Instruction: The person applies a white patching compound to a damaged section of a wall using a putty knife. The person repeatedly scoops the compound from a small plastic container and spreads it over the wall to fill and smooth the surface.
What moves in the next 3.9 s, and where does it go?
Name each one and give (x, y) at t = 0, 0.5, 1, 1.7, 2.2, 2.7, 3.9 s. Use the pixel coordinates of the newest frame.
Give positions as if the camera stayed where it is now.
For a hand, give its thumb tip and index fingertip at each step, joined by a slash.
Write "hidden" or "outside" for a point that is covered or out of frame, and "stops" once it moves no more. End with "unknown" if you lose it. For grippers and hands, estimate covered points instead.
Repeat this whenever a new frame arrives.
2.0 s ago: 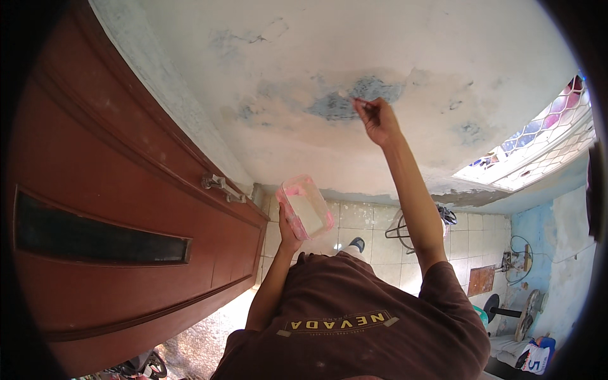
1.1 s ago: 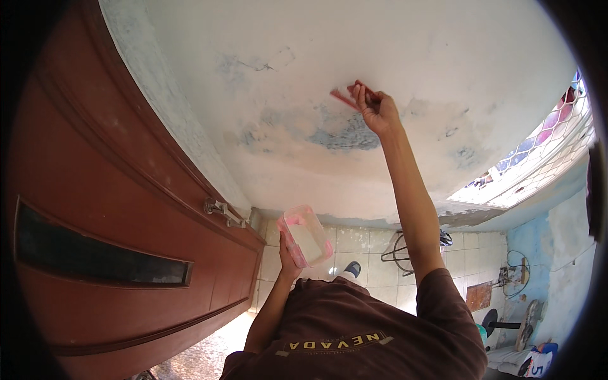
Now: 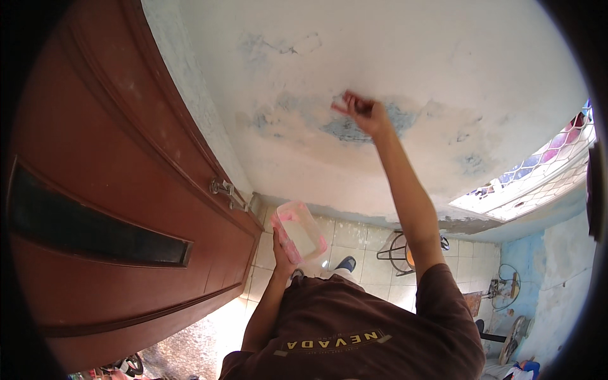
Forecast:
red putty knife: (344, 104) (361, 142) (368, 127) (330, 123) (356, 78) (365, 56) (357, 129)
left hand: (273, 228)/(289, 216) (280, 224)/(294, 212) (285, 222)/(299, 211) unknown
right hand: (358, 101)/(345, 95) (375, 141)/(364, 136) (381, 124)/(380, 127) (341, 125)/(334, 121) (368, 81)/(360, 78) (385, 68)/(371, 56) (369, 131)/(360, 124)

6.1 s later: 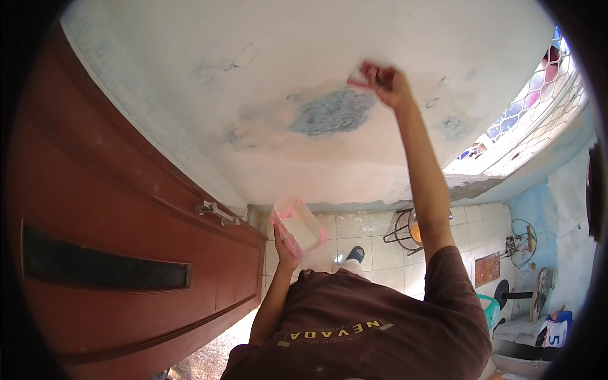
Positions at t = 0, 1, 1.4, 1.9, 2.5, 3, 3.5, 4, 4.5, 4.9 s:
pink plastic container: (299, 227) (317, 220) (324, 216) (331, 218) (356, 211) (366, 211) (364, 218) (369, 211) (365, 212) (363, 209)
red putty knife: (362, 77) (380, 116) (367, 106) (357, 164) (406, 141) (432, 133) (392, 177) (457, 151) (440, 132) (435, 166)
left hand: (274, 224)/(288, 211) (293, 217)/(306, 206) (301, 216)/(311, 204) (311, 224)/(319, 211) (338, 218)/(344, 204) (349, 217)/(357, 203) (347, 221)/(354, 212) (352, 210)/(363, 202) (349, 213)/(359, 201) (346, 210)/(355, 199)
right hand: (382, 70)/(369, 66) (390, 116)/(380, 115) (385, 102)/(371, 98) (365, 163)/(360, 165) (416, 141)/(408, 137) (434, 133)/(432, 134) (399, 175)/(393, 176) (464, 151)/(460, 146) (446, 131)/(443, 135) (443, 165)/(438, 168)

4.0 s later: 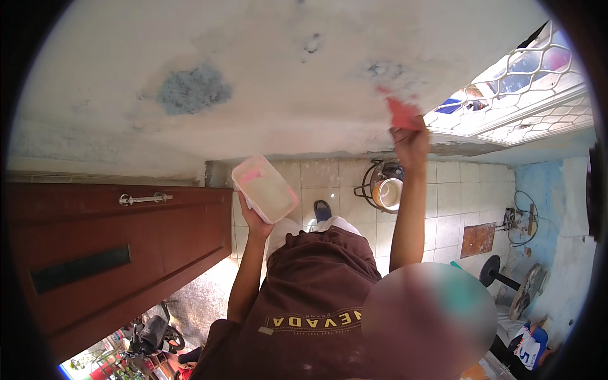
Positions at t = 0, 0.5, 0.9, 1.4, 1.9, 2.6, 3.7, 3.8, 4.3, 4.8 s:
pink plastic container: (265, 190) (253, 194) (257, 188) (230, 192) (189, 191) (180, 185) (179, 186) (180, 183) (181, 183) (182, 178)
red putty knife: (402, 111) (371, 80) (357, 133) (311, 144) (212, 108) (209, 115) (128, 72) (166, 113) (122, 29) (214, 112)
left hand: (238, 192)/(260, 178) (228, 199)/(247, 181) (230, 193)/(250, 176) (207, 199)/(224, 181) (169, 199)/(181, 182) (161, 185)/(174, 172) (161, 186)/(174, 174) (163, 184)/(176, 172) (163, 182)/(177, 171) (165, 178)/(178, 166)
right hand: (413, 112)/(409, 103) (382, 78)/(377, 84) (373, 132)/(365, 135) (317, 149)/(312, 151) (220, 103)/(209, 108) (218, 108)/(213, 113) (140, 75)/(136, 87) (169, 103)/(170, 112) (131, 24)/(127, 38) (224, 105)/(221, 116)

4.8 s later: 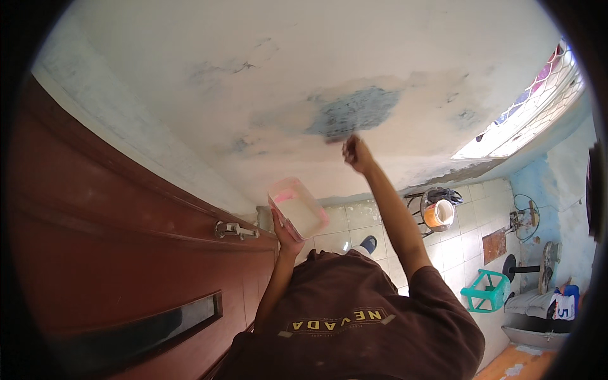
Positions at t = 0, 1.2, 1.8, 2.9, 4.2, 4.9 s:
pink plastic container: (297, 209) (287, 222) hidden (319, 205) (314, 212) (296, 214)
red putty knife: (338, 140) (322, 134) (364, 56) (355, 157) (372, 90) (374, 86)
left hand: (272, 210)/(288, 197) (262, 224)/(275, 210) unknown
right hand: (351, 134)/(348, 143) (335, 127)/(333, 137) (387, 66)/(396, 79) (368, 146)/(362, 152) (391, 99)/(386, 105) (387, 90)/(384, 96)

